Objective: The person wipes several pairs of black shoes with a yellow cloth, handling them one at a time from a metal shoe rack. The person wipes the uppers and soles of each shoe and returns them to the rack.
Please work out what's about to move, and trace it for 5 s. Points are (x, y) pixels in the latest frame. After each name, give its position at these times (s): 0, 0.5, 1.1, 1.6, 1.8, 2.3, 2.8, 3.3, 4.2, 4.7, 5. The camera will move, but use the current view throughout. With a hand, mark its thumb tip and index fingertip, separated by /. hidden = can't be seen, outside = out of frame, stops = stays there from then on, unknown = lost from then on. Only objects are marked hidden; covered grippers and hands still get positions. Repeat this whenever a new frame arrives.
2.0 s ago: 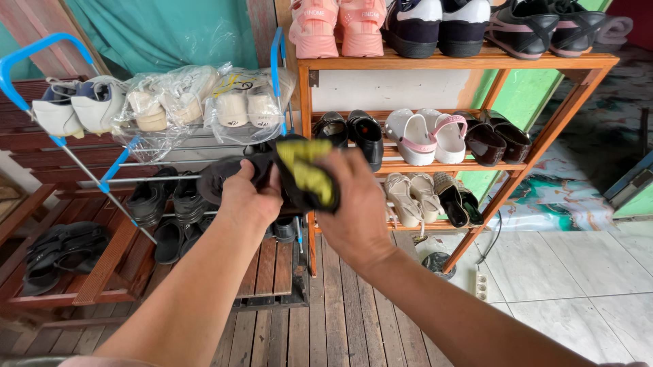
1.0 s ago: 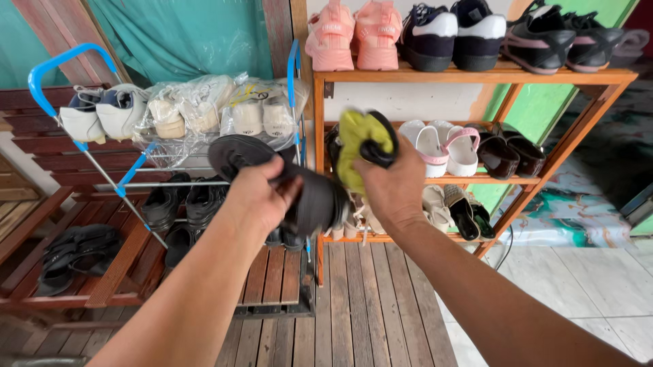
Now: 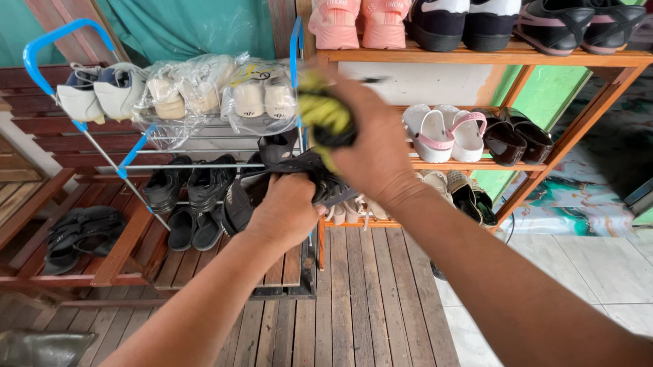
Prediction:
black lace-up canvas sneaker: (286, 186) (306, 194) (328, 194) (334, 190) (326, 182) (286, 187) (288, 190) (302, 220) (335, 203) (336, 189) (333, 182)
yellow and grey cloth: (324, 117) (317, 147) (342, 146) (369, 164) (358, 181) (325, 179) (345, 167) (345, 173) (351, 173) (406, 168) (369, 169)
left hand: (325, 206)/(313, 195) (326, 218)/(320, 207) (316, 205)/(328, 205) (317, 202)/(337, 186) (328, 158)/(325, 146) (321, 182)/(321, 158) (272, 154)/(283, 161) (318, 219)/(296, 213) (321, 223)/(316, 222) (302, 214)/(297, 214) (298, 205)/(302, 206)
right hand: (342, 148)/(330, 97) (326, 166)/(326, 127) (333, 166)/(340, 132) (353, 151)/(365, 142) (348, 174)/(364, 157) (321, 191)/(328, 169) (343, 188)/(329, 151) (355, 191)/(346, 168) (364, 175)/(360, 164) (406, 167)/(406, 158) (376, 178)/(359, 151)

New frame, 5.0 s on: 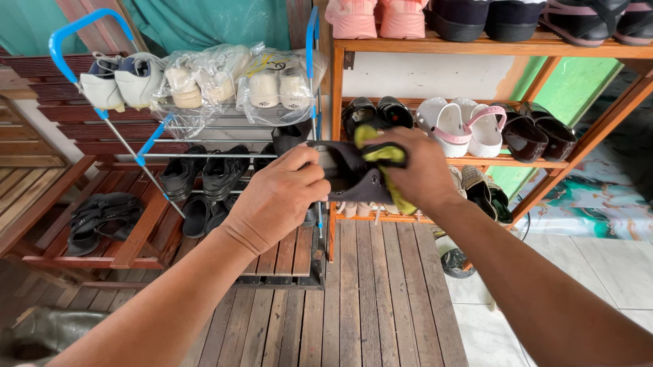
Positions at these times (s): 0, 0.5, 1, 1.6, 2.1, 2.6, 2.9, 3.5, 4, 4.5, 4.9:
black lace-up canvas sneaker: (347, 173) (360, 200) (347, 172) (330, 177) (317, 206) (328, 204) (322, 220) (314, 225) (308, 194) (286, 232) (242, 220)
yellow and grey cloth: (384, 161) (317, 146) (370, 129) (357, 164) (330, 178) (371, 187) (338, 173) (323, 146) (330, 204) (370, 247) (277, 279)
left hand: (311, 195)/(315, 196) (320, 211)/(318, 211) (302, 184)/(301, 191) (320, 193)/(306, 192) (327, 178)/(324, 181) (322, 176)/(316, 187) (314, 179)/(321, 175) (310, 152)/(314, 149) (278, 156)/(283, 155) (304, 230)/(297, 212) (240, 264)/(251, 237)
right hand: (390, 171)/(374, 143) (358, 166)/(338, 136) (378, 148)/(368, 118) (376, 185)/(367, 155) (348, 212)/(342, 173) (380, 207)/(371, 174) (352, 186)/(345, 158) (343, 202)/(344, 149) (340, 233)/(334, 208) (348, 236)/(341, 210) (263, 277)/(243, 224)

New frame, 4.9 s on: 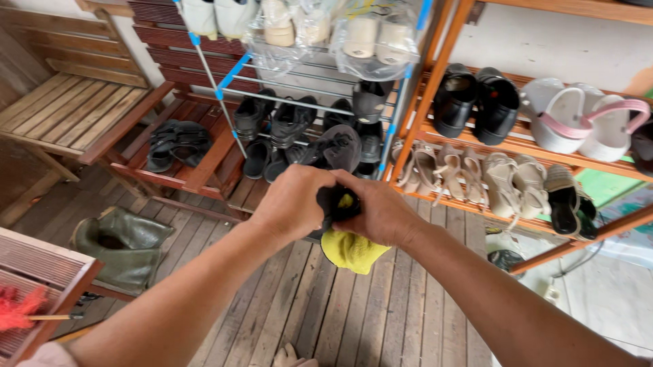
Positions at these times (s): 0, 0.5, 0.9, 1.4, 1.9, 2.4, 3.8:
black lace-up canvas sneaker: (329, 168) (276, 122) (305, 96) (325, 91) (334, 91) (333, 91) (263, 62)
yellow and grey cloth: (349, 234) (307, 197) (360, 163) (380, 153) (370, 148) (369, 149) (197, 97)
left hand: (315, 211)/(330, 188) (285, 163)/(290, 152) (302, 139)/(314, 129) (320, 128)/(331, 119) (331, 122)/(344, 114) (331, 129)/(344, 113) (200, 69)/(219, 70)
right hand: (335, 229)/(324, 173) (299, 187)/(307, 138) (352, 146)/(370, 110) (371, 138)/(391, 121) (364, 137)/(377, 115) (366, 137)/(387, 107) (207, 56)/(210, 67)

